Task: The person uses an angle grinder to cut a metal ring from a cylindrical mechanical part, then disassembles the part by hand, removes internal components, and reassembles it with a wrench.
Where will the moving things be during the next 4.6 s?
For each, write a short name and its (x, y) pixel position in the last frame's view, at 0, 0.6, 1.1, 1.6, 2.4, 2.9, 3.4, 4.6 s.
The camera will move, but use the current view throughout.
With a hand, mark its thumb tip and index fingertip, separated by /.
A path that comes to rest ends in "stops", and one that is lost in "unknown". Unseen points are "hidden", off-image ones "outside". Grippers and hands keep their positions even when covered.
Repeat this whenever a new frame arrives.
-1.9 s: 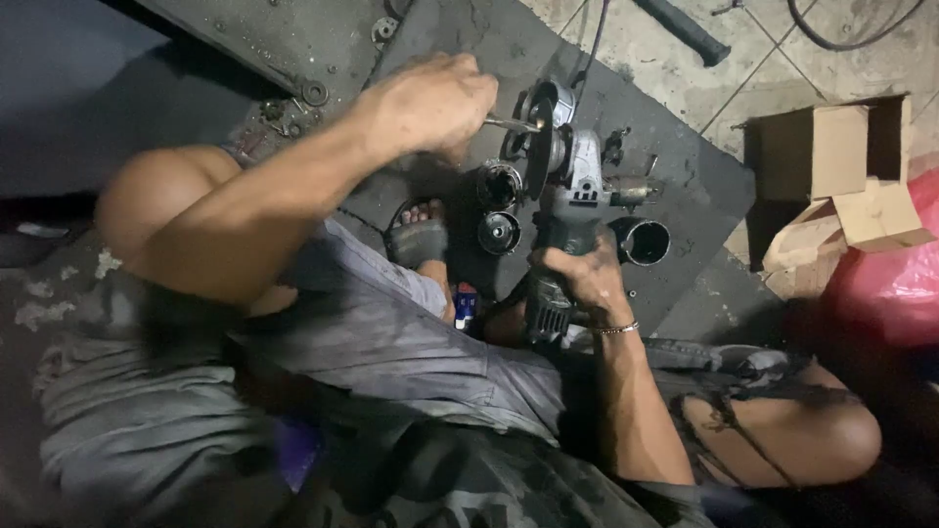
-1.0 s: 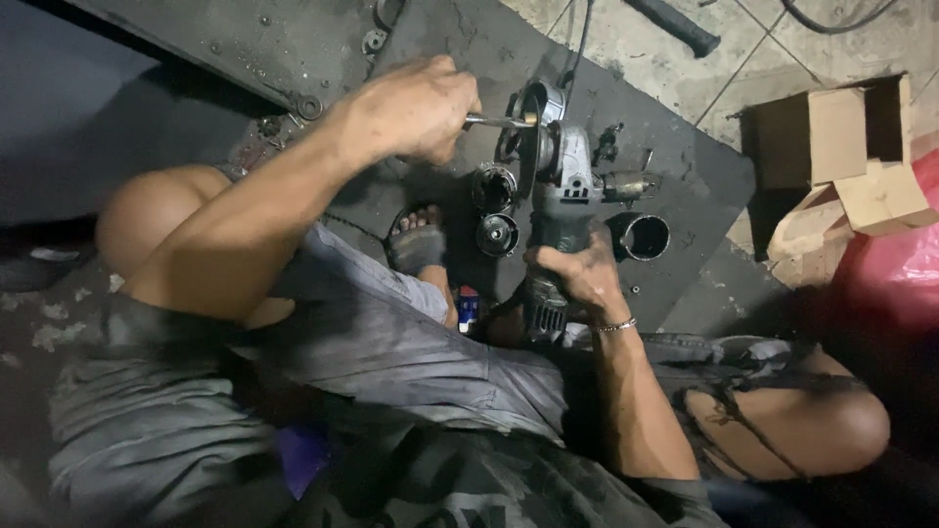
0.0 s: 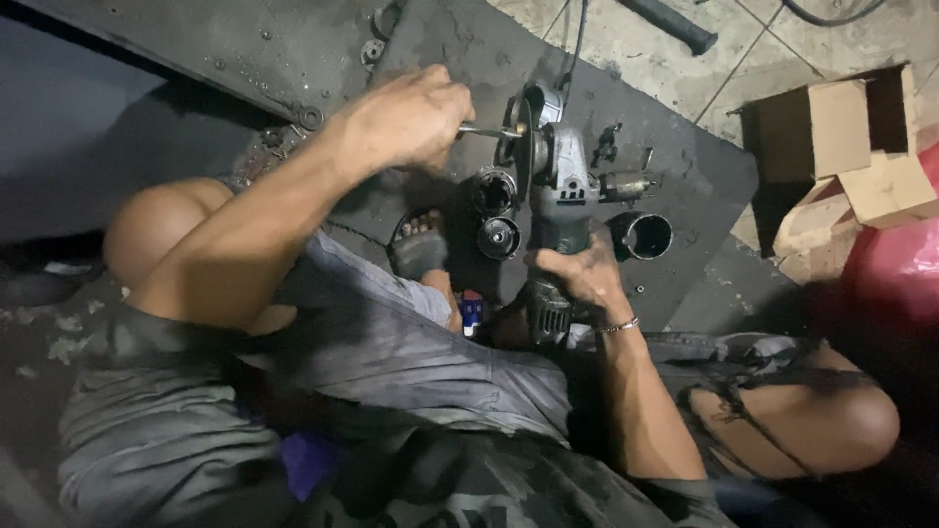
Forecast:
angle grinder: (562, 220) (576, 215) (581, 210) (564, 218) stops
metal pliers: (481, 131) (473, 86) (454, 52) (489, 111) (496, 120) (496, 123) (503, 121) (504, 116)
small brass bushing: (521, 129) (520, 72) (491, 10) (527, 110) (535, 118) (531, 122) (541, 120) (539, 114)
left hand: (438, 163)/(461, 122) (468, 114)/(442, 117) (477, 100)/(447, 104) (444, 93)/(471, 110) (466, 103)/(471, 114) (469, 101)/(449, 126) (470, 101)/(461, 122) (474, 91)/(470, 108)
right hand: (540, 257)/(557, 230) (545, 237)/(552, 243) (586, 224)/(562, 234) (556, 242)/(553, 233) (577, 228)/(548, 228) (590, 217)/(544, 231) (537, 245)/(548, 227) (535, 248)/(540, 238)

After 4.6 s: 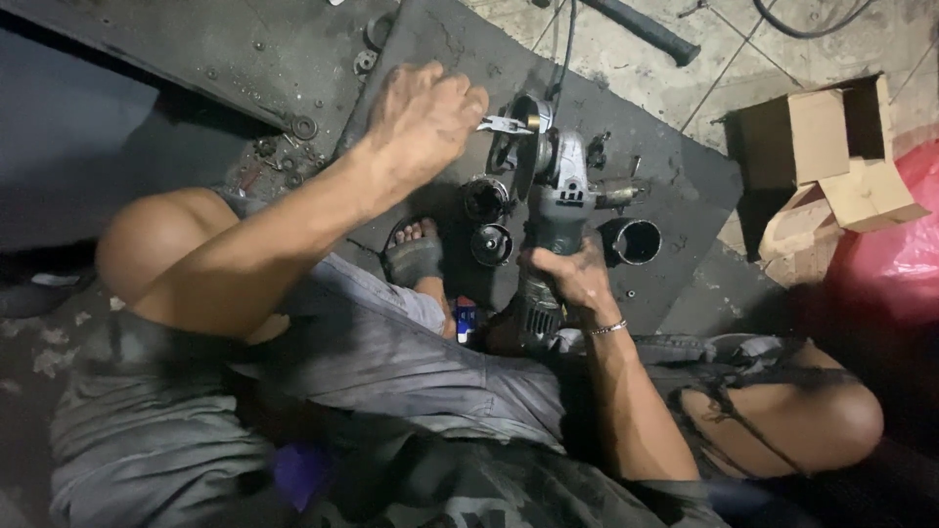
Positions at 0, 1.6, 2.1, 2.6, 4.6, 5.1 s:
metal pliers: (499, 125) (501, 131) (479, 122) (489, 121) (462, 98) (489, 120)
small brass bushing: (533, 123) (534, 129) (522, 120) (525, 121) (504, 83) (525, 120)
left hand: (470, 101)/(465, 117) (475, 107)/(466, 133) (438, 112)/(447, 119) (464, 88)/(438, 121) (458, 119)/(436, 125) (433, 120)/(459, 111)
right hand: (530, 254)/(535, 245) (538, 252)/(543, 237) (595, 220)/(536, 243) (585, 221)/(526, 252) (533, 241)/(546, 227) (528, 249)/(538, 235)

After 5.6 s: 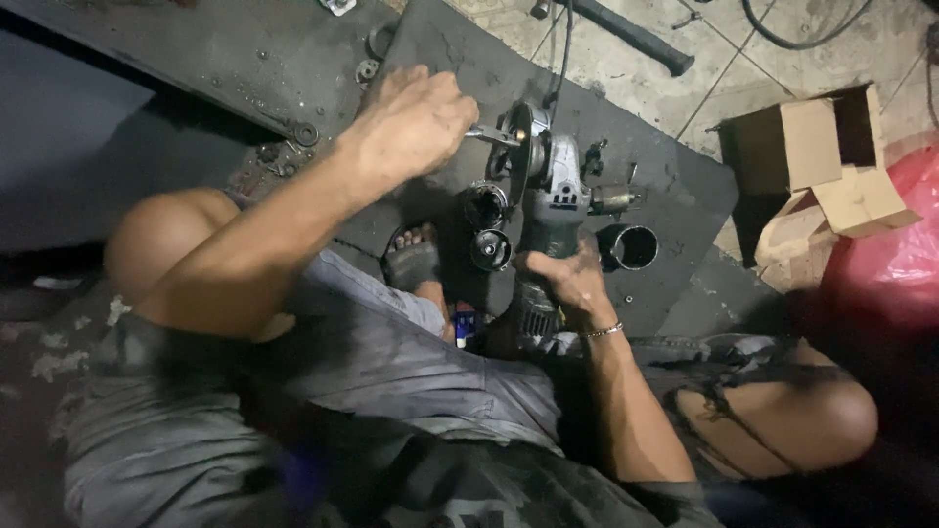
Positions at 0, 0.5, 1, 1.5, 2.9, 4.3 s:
angle grinder: (550, 224) (581, 174) (551, 121) (504, 2) (466, 33) (469, 69)
metal pliers: (487, 133) (456, 244) (448, 270) (385, 149) outside (469, 122)
small brass bushing: (519, 135) (474, 191) (438, 237) (376, 101) outside hidden
left hand: (452, 104)/(447, 135) (487, 268)/(461, 264) (499, 254)/(494, 255) (439, 155)/(440, 170) outside (505, 141)/(488, 170)
right hand: (529, 257)/(538, 236) (566, 198)/(549, 195) (522, 130)/(517, 130) (497, 17)/(487, 18) (516, 52)/(515, 65) (527, 146)/(535, 92)

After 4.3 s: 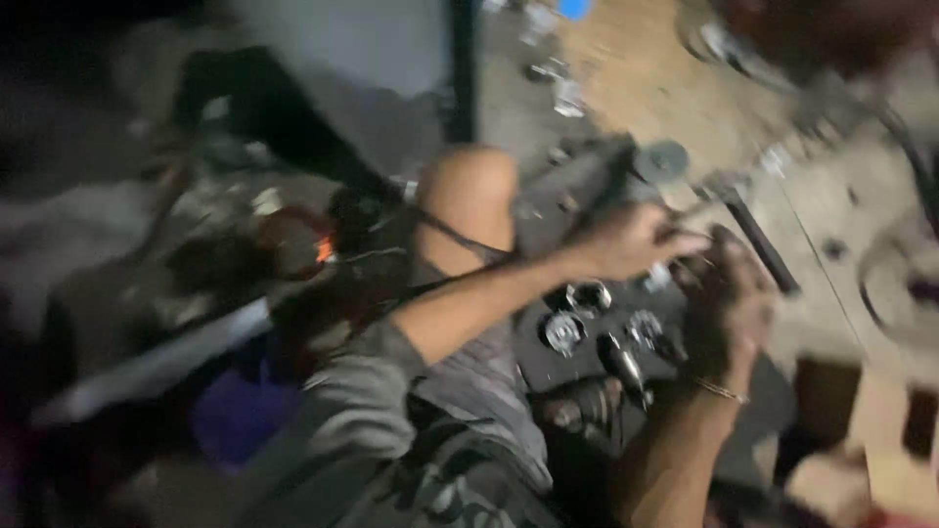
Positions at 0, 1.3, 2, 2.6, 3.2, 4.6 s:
angle grinder: (643, 188) (643, 188) (643, 188) (643, 188) (640, 187) (763, 350)
metal pliers: (682, 220) (685, 312) (690, 313) (678, 300) (618, 164) (631, 334)
small brass bushing: hidden (719, 306) (722, 307) (714, 298) (652, 164) hidden
left hand: (706, 244)/(667, 257) (696, 335)/(655, 354) (705, 329)/(666, 355) (682, 310)/(663, 325) (612, 176)/(589, 189) (648, 392)/(627, 360)
right hand: (689, 262)/(717, 232) (721, 313)/(722, 298) (749, 307)/(727, 282) (707, 309)/(710, 276) (623, 202)/(635, 227) (718, 334)/(728, 334)

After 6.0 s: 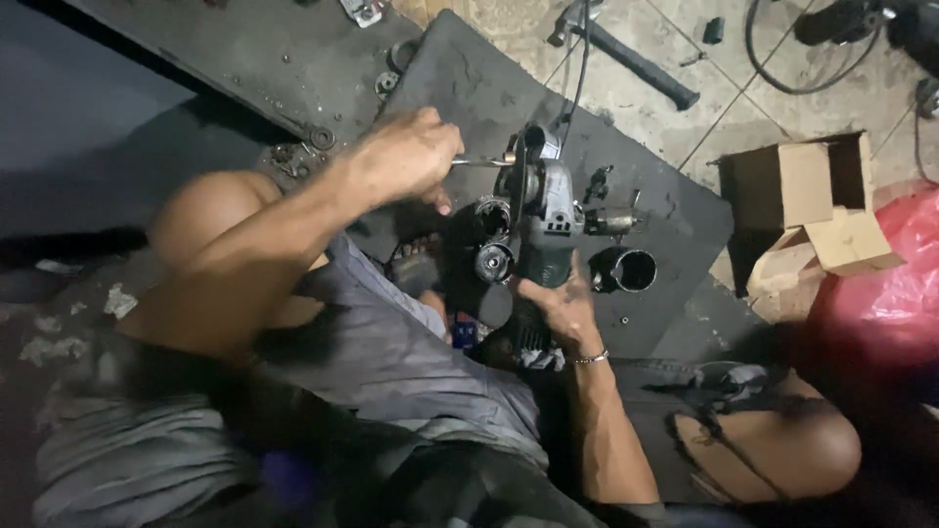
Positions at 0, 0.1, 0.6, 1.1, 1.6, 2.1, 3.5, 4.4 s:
left hand: (442, 170)/(448, 164) (443, 194)/(444, 165) (441, 218)/(441, 170) (440, 218)/(439, 173) (444, 222)/(438, 173) (445, 221)/(429, 181) stops
right hand: (559, 271)/(528, 281) (524, 295)/(544, 277) (550, 271)/(509, 277) (509, 281)/(539, 247) (504, 283)/(528, 253) (509, 285)/(533, 253) (509, 294)/(536, 262) (516, 294)/(539, 263)

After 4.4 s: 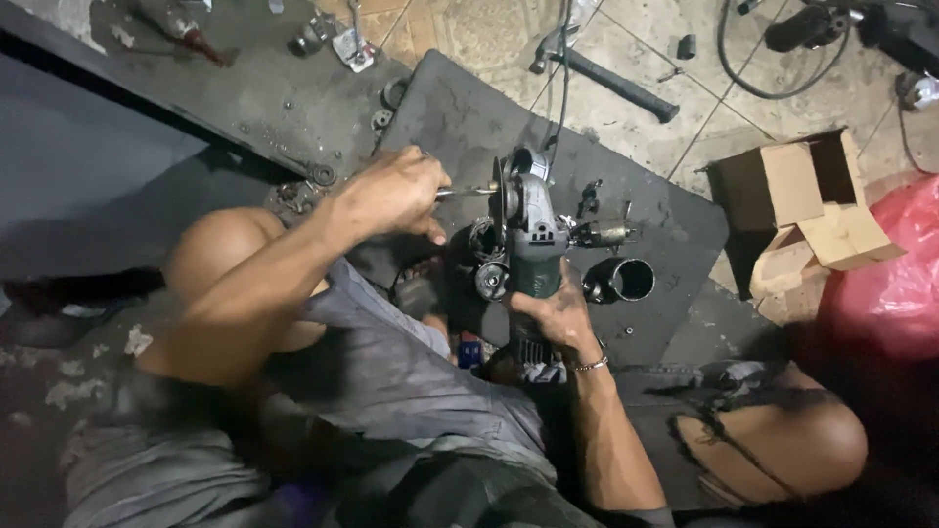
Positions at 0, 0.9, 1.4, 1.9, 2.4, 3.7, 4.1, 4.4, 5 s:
angle grinder: (534, 258) (532, 259) (531, 252) (563, 175) (520, 128) (468, 110) stops
metal pliers: (459, 192) (455, 192) (449, 196) (464, 302) (437, 258) (360, 109) (407, 151) (514, 240) (563, 275)
small brass bushing: (493, 188) (488, 188) (486, 191) (463, 274) (433, 226) (371, 65) (430, 111) (562, 230) (603, 284)
left hand: (435, 240)/(416, 203) (431, 242)/(414, 205) (433, 243)/(417, 213) (513, 307)/(498, 282) (480, 264)/(484, 272) (421, 151)/(416, 152) (467, 193)/(462, 190) (510, 276)/(504, 253) (540, 297)/(538, 262)
right hand: (509, 303)/(530, 271) (499, 301)/(526, 269) (501, 297)/(525, 267) (523, 192)/(529, 181) (466, 158)/(480, 149) (444, 147)/(465, 163) (468, 162)/(476, 158) (579, 276)/(596, 199) (610, 303)/(618, 276)

